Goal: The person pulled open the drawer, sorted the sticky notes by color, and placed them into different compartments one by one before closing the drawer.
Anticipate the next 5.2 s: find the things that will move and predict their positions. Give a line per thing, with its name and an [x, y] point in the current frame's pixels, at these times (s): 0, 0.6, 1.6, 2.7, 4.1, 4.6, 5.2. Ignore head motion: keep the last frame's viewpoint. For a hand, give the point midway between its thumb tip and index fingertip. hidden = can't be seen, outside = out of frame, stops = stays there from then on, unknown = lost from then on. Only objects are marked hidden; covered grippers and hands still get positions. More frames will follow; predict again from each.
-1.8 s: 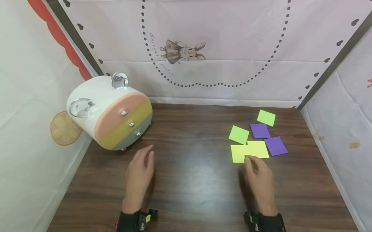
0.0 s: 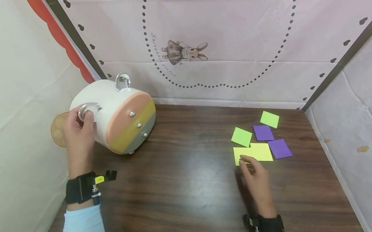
white round drawer organizer: [113, 116] [127, 121] [131, 124] [153, 132] [160, 133] [161, 132] [162, 130]
peach pink drawer: [128, 115] [149, 119] [154, 122] [182, 130] [190, 131] stops
left hand: [84, 109] [109, 115] [117, 117] [148, 127] [130, 125] [134, 135] [135, 134]
right hand: [233, 158] [234, 157] [228, 155] [202, 140] [185, 125] [187, 124] [188, 124]

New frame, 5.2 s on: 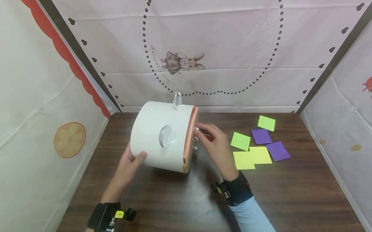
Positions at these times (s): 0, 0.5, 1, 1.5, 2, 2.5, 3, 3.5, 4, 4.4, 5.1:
peach pink drawer: [191, 135] [193, 136] [195, 135] [195, 136] [194, 136] [195, 136] [197, 135] [197, 135] [198, 135] [198, 136] [203, 137]
right hand: [189, 128] [192, 128] [195, 128] [196, 130] [196, 130] [196, 130] [200, 131] [200, 131] [203, 131] [203, 133] [213, 133]

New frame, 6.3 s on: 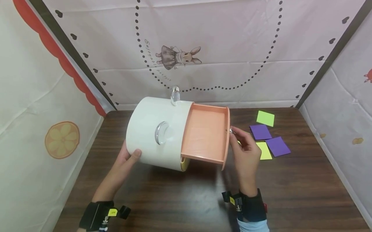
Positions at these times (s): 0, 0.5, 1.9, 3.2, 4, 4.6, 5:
right hand: [223, 131] [226, 132] [231, 132] [239, 143] [237, 151] [241, 155] [243, 153]

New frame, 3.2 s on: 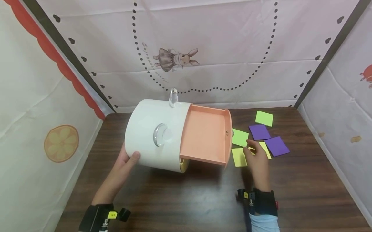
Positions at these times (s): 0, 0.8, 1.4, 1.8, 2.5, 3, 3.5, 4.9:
yellow sticky note pad: [241, 157] [243, 161] [244, 163] [244, 162] [247, 160] [248, 156] [249, 150] [255, 144]
right hand: [238, 143] [236, 151] [240, 155] [242, 153] [247, 149] [247, 146] [249, 141] [257, 139]

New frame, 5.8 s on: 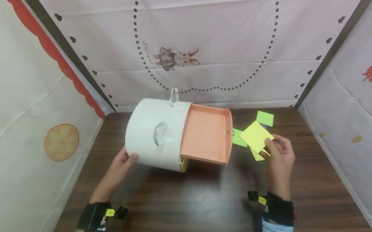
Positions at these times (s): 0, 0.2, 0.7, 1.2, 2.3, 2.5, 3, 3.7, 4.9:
yellow sticky note pad: [256, 137] [255, 137] [255, 135] [252, 133] [248, 130] [247, 130] [244, 130] [241, 130] [235, 130]
right hand: [260, 137] [259, 137] [259, 134] [254, 133] [253, 132] [253, 132] [250, 132] [248, 131] [243, 131]

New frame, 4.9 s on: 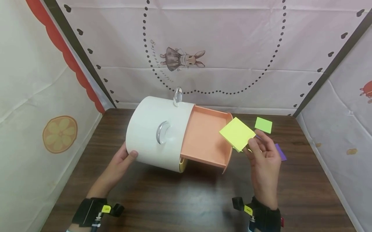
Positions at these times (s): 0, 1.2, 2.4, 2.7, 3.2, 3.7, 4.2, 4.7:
yellow sticky note pad: [238, 134] [233, 134] [226, 134] [225, 134] [221, 136] [217, 143] [210, 145] [210, 145]
right hand: [245, 136] [240, 135] [235, 136] [233, 136] [229, 136] [225, 137] [224, 138] [234, 137]

